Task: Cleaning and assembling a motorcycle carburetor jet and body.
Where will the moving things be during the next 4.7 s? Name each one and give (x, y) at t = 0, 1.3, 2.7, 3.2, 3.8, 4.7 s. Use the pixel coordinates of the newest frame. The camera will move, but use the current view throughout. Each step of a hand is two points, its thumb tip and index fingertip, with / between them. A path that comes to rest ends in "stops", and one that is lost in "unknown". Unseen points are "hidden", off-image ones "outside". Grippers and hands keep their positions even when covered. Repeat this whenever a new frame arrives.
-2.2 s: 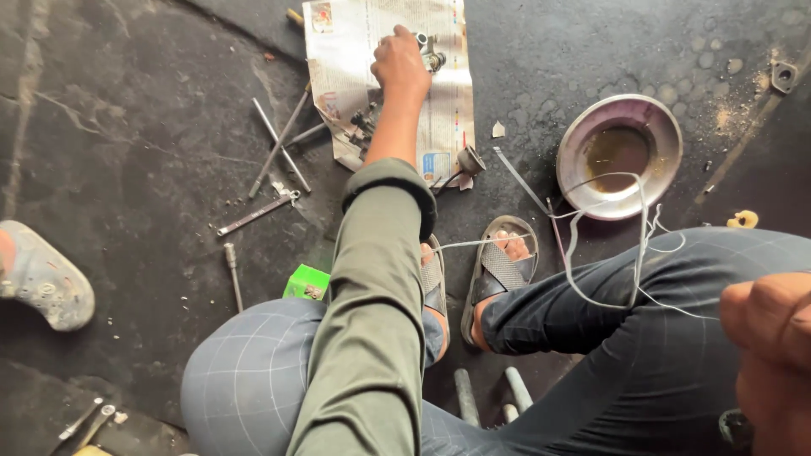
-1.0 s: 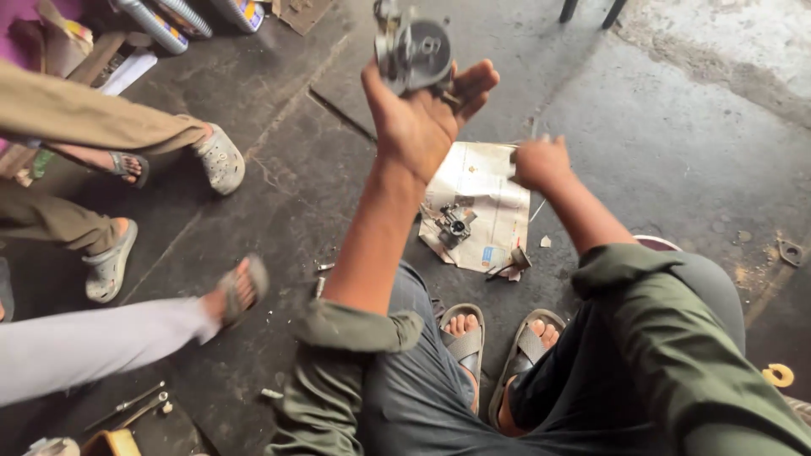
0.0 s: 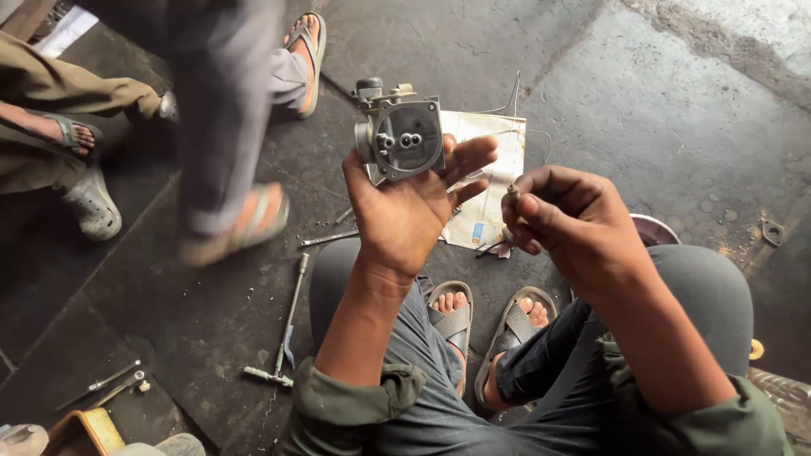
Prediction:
silver carburetor body: (400, 132) (483, 172) (500, 177) (498, 178) (497, 177) (532, 198)
brass jet tube: (512, 195) (538, 203) (537, 205) (539, 204) (536, 198) (525, 188)
left hand: (349, 142)/(451, 148) (435, 166)/(507, 180) (464, 183)/(506, 193) (467, 187)/(508, 202) (478, 199)/(508, 199) (539, 247)/(500, 148)
right hand: (527, 202)/(516, 199) (545, 204)/(557, 187) (533, 207)/(546, 191) (532, 208)/(551, 191) (537, 205)/(558, 194) (556, 194)/(528, 205)

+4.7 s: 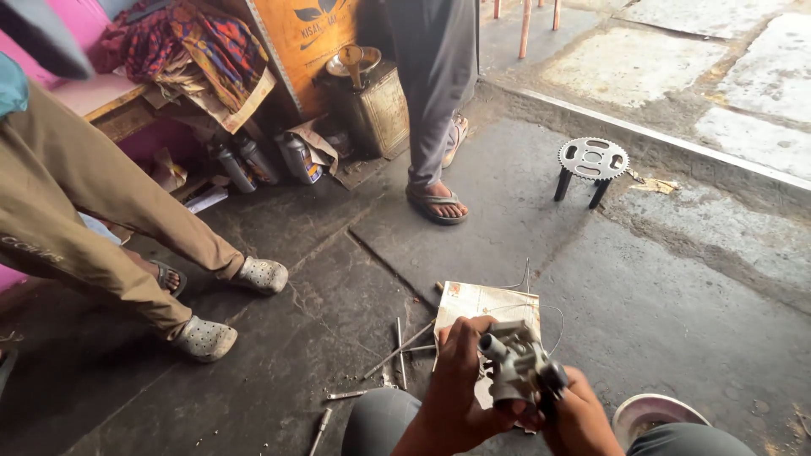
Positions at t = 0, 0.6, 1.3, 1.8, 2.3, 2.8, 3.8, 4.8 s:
silver carburetor body: (517, 362) (483, 328) (495, 345) (498, 349) (497, 347) (494, 342) (495, 343) (505, 352)
brass jet tube: (515, 356) (511, 353) (527, 366) (524, 371) (522, 377) (519, 371) (517, 372) (526, 382)
left hand: (525, 401)/(493, 324) (486, 347)/(483, 335) (493, 361)/(492, 353) (504, 377)/(497, 346) (497, 368)/(492, 345) (495, 362)/(489, 341) (498, 364)/(490, 342) (509, 373)/(497, 341)
right hand: (543, 366)/(521, 375) (536, 356)/(523, 370) (528, 375)/(535, 362) (535, 374)/(520, 404) (523, 385)/(528, 390) (517, 376)/(525, 380) (517, 380)/(519, 381) (527, 386)/(528, 404)

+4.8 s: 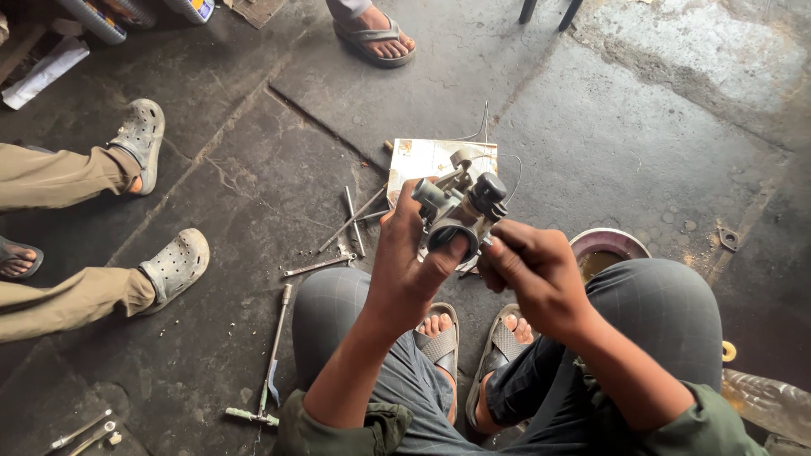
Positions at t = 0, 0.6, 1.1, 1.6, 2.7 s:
silver carburetor body: (461, 213) (359, 125) (357, 237) (450, 302) (470, 300)
left hand: (465, 239)/(452, 199) (347, 145)/(366, 135) (341, 228)/(360, 240) (437, 286)/(460, 306) (461, 281)/(457, 301)
right hand: (489, 246)/(490, 263) (583, 183)/(575, 182) (588, 202)/(586, 193) (558, 235)/(560, 224) (580, 234)/(587, 225)

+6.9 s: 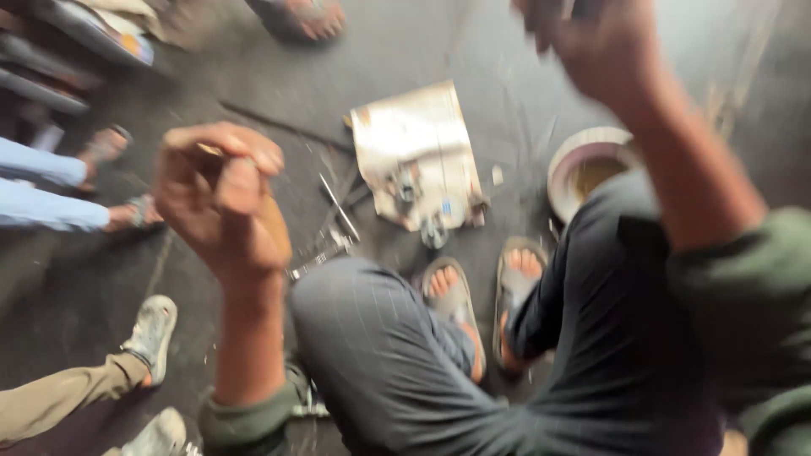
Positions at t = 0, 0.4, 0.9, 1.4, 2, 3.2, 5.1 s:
slim brass jet: (210, 149) (283, 224) (377, 259) (380, 264) (376, 264) (383, 262) hidden
thin steel cable wire: hidden (452, 246) (438, 336) (422, 244) (433, 276) (408, 303) hidden
left hand: (243, 162)/(236, 154) (257, 233)/(283, 215) (357, 256)/(375, 248) (361, 265)/(377, 254) (365, 269)/(377, 256) (372, 260)/(378, 248) (325, 192)/(337, 188)
right hand: (514, 14)/(518, 21) (446, 161)/(466, 151) (426, 266)/(438, 263) (418, 272)/(434, 270) (425, 274)/(437, 272) (411, 278)/(416, 268) (447, 221)/(439, 187)

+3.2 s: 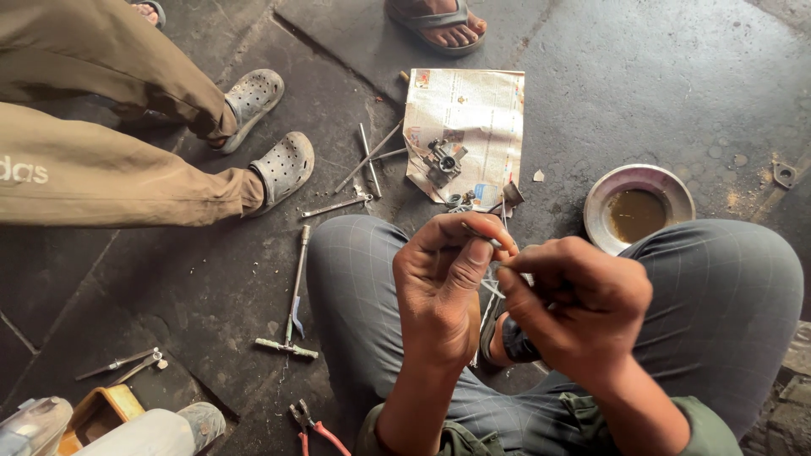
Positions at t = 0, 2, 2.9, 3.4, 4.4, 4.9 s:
slim brass jet: (495, 248) hidden (430, 172) (417, 160) (537, 258) (542, 258)
thin steel cable wire: (494, 298) hidden hidden (518, 316) (520, 322) (524, 315)
left hand: (486, 242)/(493, 232) (418, 154)/(429, 155) (417, 163)/(433, 170) (425, 195)/(424, 192) (536, 264)/(529, 258) (547, 265)/(538, 265)
right hand: (505, 274)/(515, 265) (532, 228)/(536, 192) outside (648, 95)/(631, 93) (552, 269)/(554, 249) (557, 266)/(558, 248)

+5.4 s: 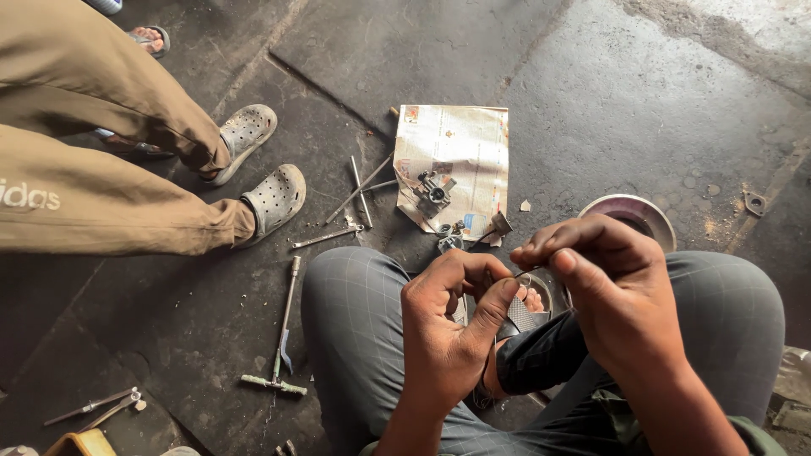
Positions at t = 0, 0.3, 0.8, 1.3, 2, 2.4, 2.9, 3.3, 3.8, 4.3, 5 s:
slim brass jet: (513, 277) (511, 280) (469, 271) hidden hidden (475, 281) (482, 286) (487, 288) (491, 288) stops
left hand: (514, 279)/(507, 279) (512, 280)/(504, 277) (487, 282)/(483, 252) (504, 281)/(491, 276) (482, 277)/(484, 269) (445, 270)/(470, 273) (454, 275)/(478, 283) (459, 276)/(483, 283) (465, 276)/(489, 287) (484, 288)/(495, 273) (502, 295)/(477, 270)
right hand: (562, 257)/(556, 252) (584, 252)/(573, 243) (540, 273)/(540, 260) (506, 287)/(514, 272) (519, 287)/(527, 273) (518, 291)/(530, 280) (508, 302)/(522, 285) (513, 300)/(528, 283) stops

